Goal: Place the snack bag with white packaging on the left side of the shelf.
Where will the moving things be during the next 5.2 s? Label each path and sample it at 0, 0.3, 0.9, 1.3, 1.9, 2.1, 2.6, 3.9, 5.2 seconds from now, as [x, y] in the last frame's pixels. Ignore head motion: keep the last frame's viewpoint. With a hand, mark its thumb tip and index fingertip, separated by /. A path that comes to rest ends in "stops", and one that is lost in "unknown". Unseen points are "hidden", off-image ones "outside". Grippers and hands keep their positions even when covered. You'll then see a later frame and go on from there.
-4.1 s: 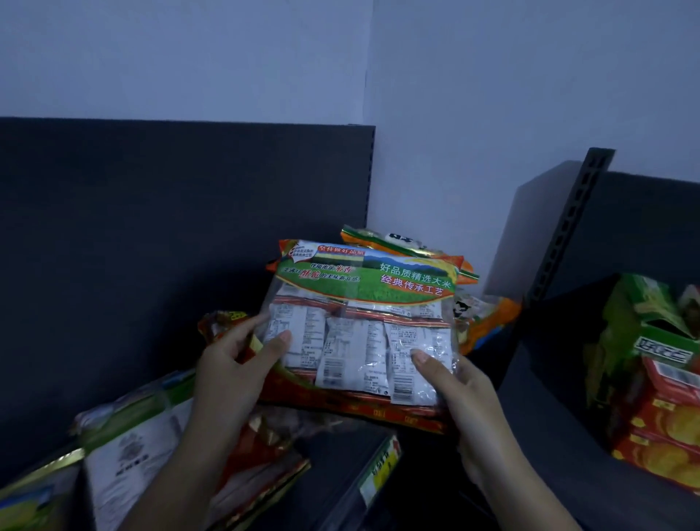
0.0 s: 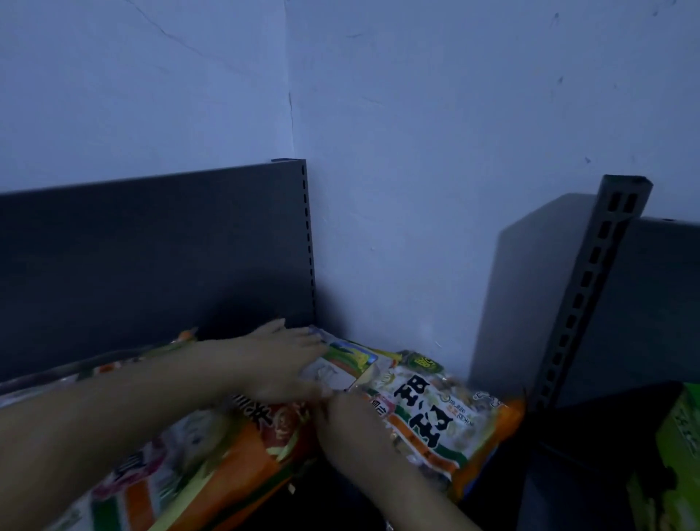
red rice cracker bag with gold stripe: [273, 422] [275, 424] [275, 402] [265, 399] [255, 404] [256, 407] [253, 409] [266, 423] hidden
white and orange snack bag: [432, 427] [432, 427] [432, 427] [432, 427] [403, 441] [379, 453] [405, 427] [405, 421] hidden
yellow and white walnut pouch: hidden hidden hidden [335, 369] [335, 369] [335, 369] [335, 369] [355, 260] hidden
left hand: [325, 382]/[330, 341] [328, 382]/[317, 382] [335, 362]/[324, 287] [315, 355]/[320, 306] [311, 352]/[312, 308] [311, 354]/[312, 306] [311, 354]/[313, 309] [343, 352]/[321, 282] unknown
right hand: [315, 395]/[319, 410] [368, 347]/[362, 343] [346, 318]/[341, 307] [310, 305]/[311, 300] [370, 393]/[411, 361] [338, 412]/[377, 372] [373, 379]/[387, 347] [389, 186]/[391, 192] unknown

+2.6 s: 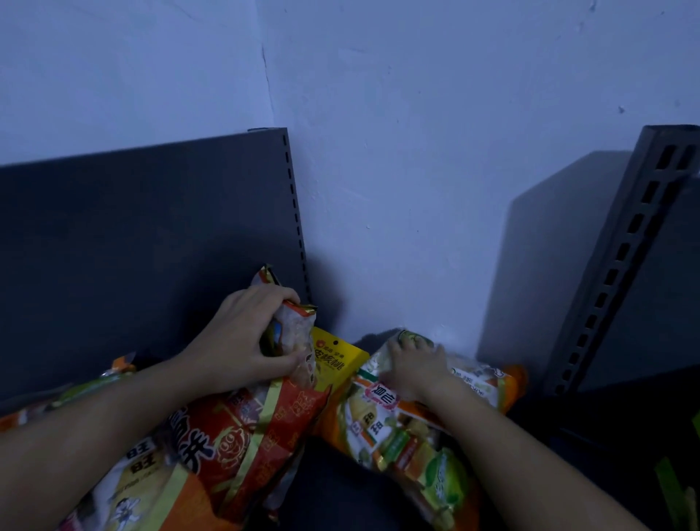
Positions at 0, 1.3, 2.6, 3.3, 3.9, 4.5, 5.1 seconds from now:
red rice cracker bag with gold stripe: [246, 422] [263, 436] hidden hidden hidden hidden hidden
yellow and white walnut pouch: [334, 367] [363, 252] hidden hidden hidden hidden hidden
left hand: [308, 354]/[307, 301] [346, 351]/[314, 268] unknown
right hand: [377, 368]/[389, 332] [391, 151]/[395, 158] unknown

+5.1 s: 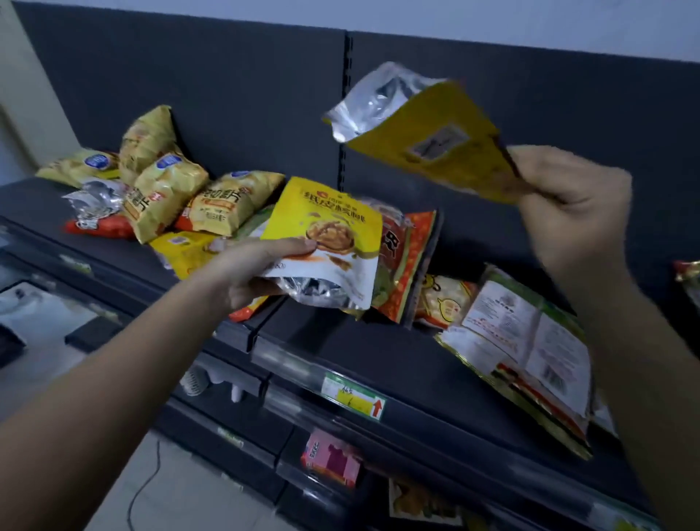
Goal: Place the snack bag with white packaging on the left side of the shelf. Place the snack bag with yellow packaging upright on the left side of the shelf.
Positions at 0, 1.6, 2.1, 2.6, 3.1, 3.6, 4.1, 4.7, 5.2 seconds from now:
yellow and white walnut pouch: [325, 241] [26, 203] outside outside [0, 174] [7, 162] outside outside hidden
yellow and white walnut pouch: [427, 137] [64, 277] [67, 222] [70, 186] [61, 185] [51, 172] [52, 171] [52, 171] hidden
left hand: [317, 242]/[321, 249] outside outside [5, 173]/[13, 173] [4, 175]/[12, 178] [17, 167]/[27, 172] [7, 159]/[11, 157] [76, 155]/[72, 146] [135, 189]/[150, 180]

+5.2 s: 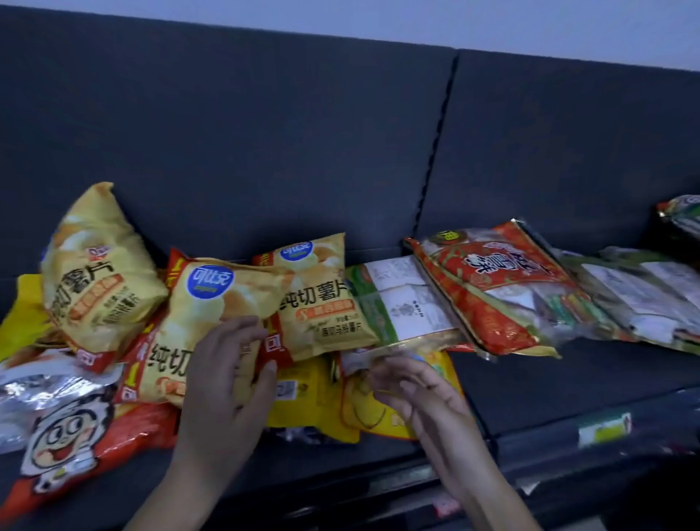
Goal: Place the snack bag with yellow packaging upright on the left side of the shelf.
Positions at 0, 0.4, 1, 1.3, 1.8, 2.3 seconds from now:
red snow rice cracker bag: [503, 287] [503, 287] [503, 287] [497, 292] [482, 287] [455, 283]
left hand: [273, 360]/[275, 332] [392, 361]/[388, 323] [470, 331]/[459, 301] [483, 295]/[459, 284] [539, 281]/[482, 280] [488, 279]/[466, 279]
right hand: [401, 386]/[379, 365] [477, 360]/[443, 355] [613, 358]/[620, 344] [629, 348]/[601, 290] [558, 320]/[547, 272] [565, 293]/[585, 269]

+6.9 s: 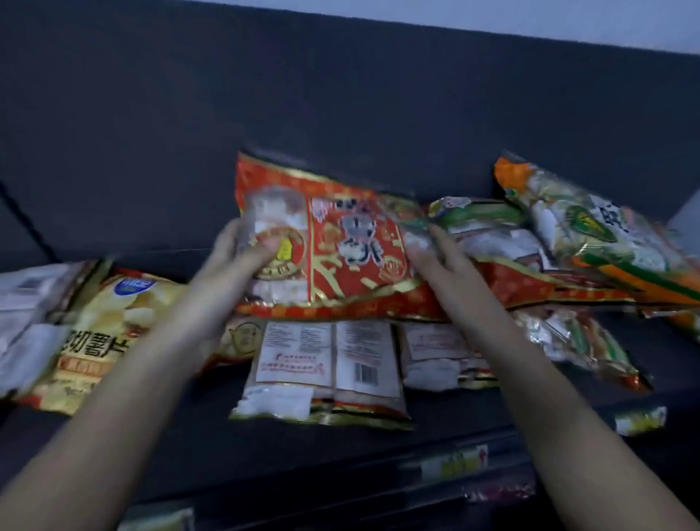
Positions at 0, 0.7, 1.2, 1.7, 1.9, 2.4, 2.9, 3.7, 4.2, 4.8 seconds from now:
red snow rice cracker bag: [334, 246] [382, 306] [314, 287] stops
small red and yellow mini bun snack bag: [238, 339] [235, 329] [250, 326] [189, 336] [200, 348] [206, 348] [173, 357] [159, 365] stops
white and gold large snow cracker bag: [38, 323] [38, 323] [38, 323] [38, 323] [38, 323] [38, 323] outside outside [75, 351] [376, 279]
left hand: [279, 239]/[270, 222] [253, 323]/[245, 311] [240, 297]/[222, 294] [173, 326]/[160, 322] [193, 365]/[171, 338] [195, 388]/[177, 351] outside outside [36, 261]/[78, 269] [334, 322]/[312, 236]
right hand: [409, 240]/[416, 215] [382, 293]/[396, 272] [224, 348]/[223, 362] [175, 350]/[189, 341] [198, 356]/[238, 312] [197, 368]/[226, 319] [156, 354]/[171, 306] [116, 358]/[157, 330] [110, 396]/[201, 337] [459, 274]/[469, 257]

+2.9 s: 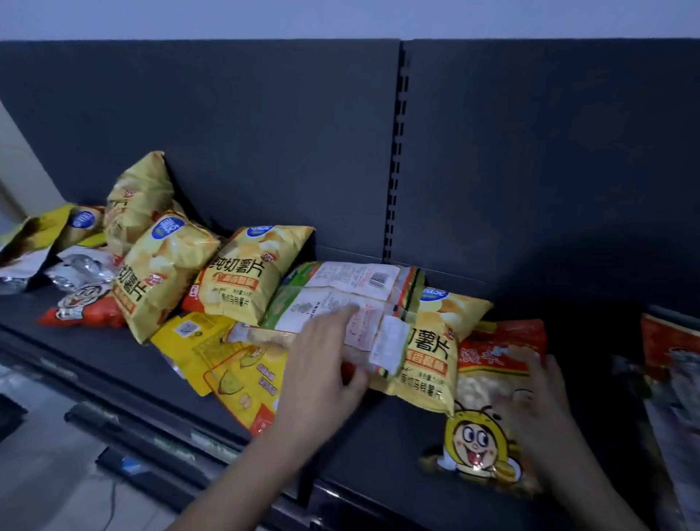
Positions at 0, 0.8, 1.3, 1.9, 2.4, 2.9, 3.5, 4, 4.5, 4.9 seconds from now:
small red and yellow mini bun snack bag: [492, 400] [460, 394] stops
white and gold large snow cracker bag: [339, 312] [313, 221] [527, 400] outside outside outside outside hidden hidden hidden
left hand: [366, 365]/[361, 310] [279, 207]/[277, 201] [493, 292]/[507, 305] outside outside outside/[695, 431] outside/[365, 511] outside/[178, 479] [113, 477]/[96, 427] [115, 429]/[114, 386]
right hand: [485, 392]/[501, 346] [441, 377]/[464, 359] [671, 508]/[621, 424] outside outside outside outside [314, 523]/[320, 441] [254, 402]/[251, 356] [247, 394]/[245, 357]

